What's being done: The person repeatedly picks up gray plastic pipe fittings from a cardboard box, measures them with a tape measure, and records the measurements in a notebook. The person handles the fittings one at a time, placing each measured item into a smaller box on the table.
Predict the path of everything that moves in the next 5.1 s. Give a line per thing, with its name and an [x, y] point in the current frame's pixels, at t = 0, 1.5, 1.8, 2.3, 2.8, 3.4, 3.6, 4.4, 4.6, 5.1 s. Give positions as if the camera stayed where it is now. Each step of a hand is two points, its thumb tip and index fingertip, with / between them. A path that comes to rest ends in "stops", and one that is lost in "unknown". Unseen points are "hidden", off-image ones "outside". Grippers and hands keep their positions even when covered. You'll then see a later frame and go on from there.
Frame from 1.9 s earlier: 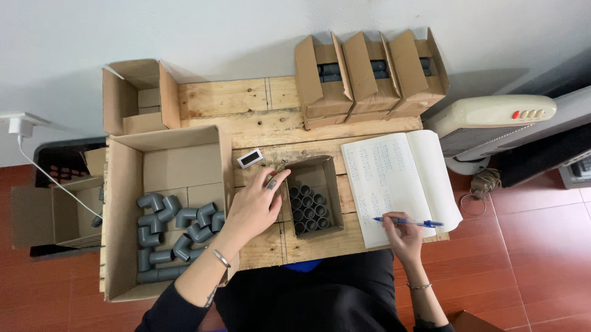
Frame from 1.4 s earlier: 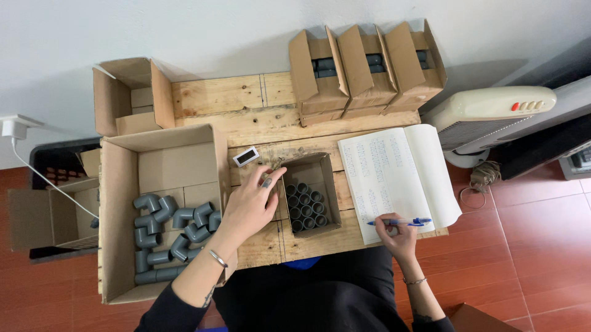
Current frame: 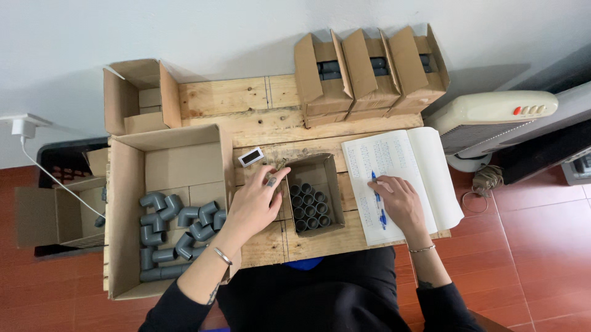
blue ballpoint pen: [379, 200] hidden [378, 221] stops
black and yellow tape measure: hidden [253, 214] [253, 214] [270, 210] [269, 192] [288, 204] stops
gray straight pipe coupling: [147, 259] hidden [178, 208] [307, 170] [323, 162] [329, 159] stops
left hand: [279, 195]/[288, 170] [139, 257]/[143, 254] [182, 216]/[191, 210] [260, 206]/[267, 175] [278, 206]/[263, 180] [294, 225]/[296, 181] stops
right hand: [381, 189]/[371, 184] [337, 179]/[321, 182] [310, 186]/[297, 185] [305, 181]/[308, 160] [318, 172]/[323, 153] [325, 165]/[333, 150] stops

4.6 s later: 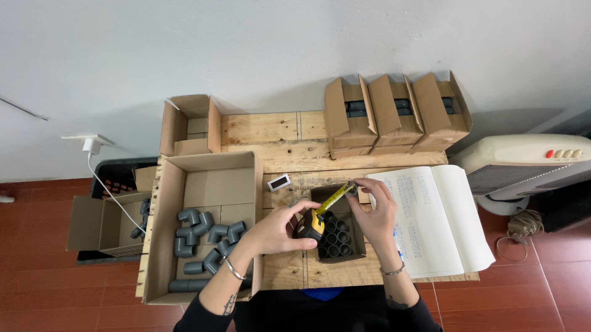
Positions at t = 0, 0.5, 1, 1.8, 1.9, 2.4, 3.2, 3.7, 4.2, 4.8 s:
right hand: [348, 195]/[355, 182] [348, 194]/[355, 182] [347, 195]/[355, 179] [348, 195]/[352, 180] [348, 195]/[352, 180] [347, 194]/[352, 179] [357, 192]/[355, 175] [365, 190]/[350, 183] stops

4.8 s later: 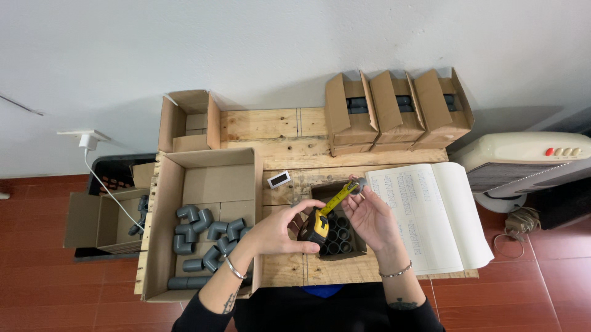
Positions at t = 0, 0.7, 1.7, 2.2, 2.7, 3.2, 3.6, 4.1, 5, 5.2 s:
black and yellow tape measure: [315, 228] [315, 228] [318, 229] [318, 229] [317, 229] [317, 229] [313, 219] [295, 221] hidden hidden
gray straight pipe coupling: [357, 185] [358, 184] [357, 186] [357, 185] [357, 186] [357, 186] [351, 185] [340, 198] hidden hidden
left hand: [318, 253]/[323, 205] [320, 253]/[324, 205] [321, 252]/[325, 203] [323, 253]/[325, 203] [323, 253]/[325, 203] [323, 252]/[325, 203] [321, 244]/[319, 190] [305, 232]/[292, 216] [318, 217]/[316, 201] [318, 218]/[316, 201]
right hand: [368, 188]/[353, 186] [368, 188]/[356, 183] [350, 193]/[363, 180] [348, 193]/[362, 181] [349, 193]/[363, 182] [348, 193]/[362, 182] [349, 193]/[358, 177] [347, 200]/[343, 185] [340, 214]/[340, 208] [351, 209]/[336, 203]

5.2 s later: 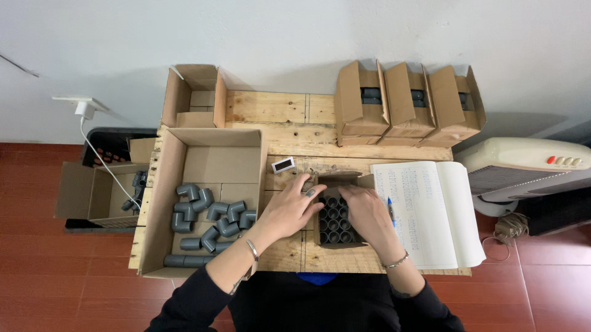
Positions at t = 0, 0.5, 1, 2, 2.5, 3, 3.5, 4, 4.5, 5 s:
blue ballpoint pen: [391, 212] [391, 212] [435, 234] [429, 239] [441, 234] [400, 222] stops
gray straight pipe coupling: [190, 243] [190, 243] [190, 243] [190, 243] [190, 243] [190, 243] [190, 243] [206, 233] [225, 222] [247, 208]
left hand: [323, 205]/[322, 188] [324, 205]/[323, 187] [324, 205]/[326, 186] [324, 203]/[326, 186] [324, 204]/[326, 186] [323, 205]/[325, 187] [322, 202]/[325, 184] [223, 212]/[220, 209] [186, 246]/[193, 237] [250, 217]/[248, 204]
right hand: [355, 199]/[340, 192] [389, 209]/[394, 190] [430, 228]/[429, 210] [393, 244]/[397, 245] [407, 225]/[407, 221] [406, 213]/[391, 207] [395, 206]/[381, 197] [350, 201]/[338, 199] [345, 200]/[334, 198] [328, 203]/[320, 197]

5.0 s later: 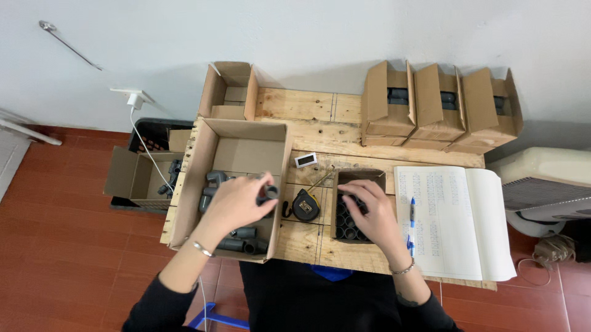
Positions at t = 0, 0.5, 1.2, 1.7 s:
black and yellow tape measure: [305, 206] [314, 207] [327, 180] [335, 202]
gray straight pipe coupling: [269, 193] [360, 180] [375, 170] [378, 169]
left hand: [271, 202]/[270, 190] [309, 209]/[314, 195] [331, 196]/[332, 170] [335, 220]/[345, 184]
right hand: [347, 196]/[339, 189] [353, 190]/[358, 172] [368, 180]/[377, 163] [372, 177]/[380, 163]

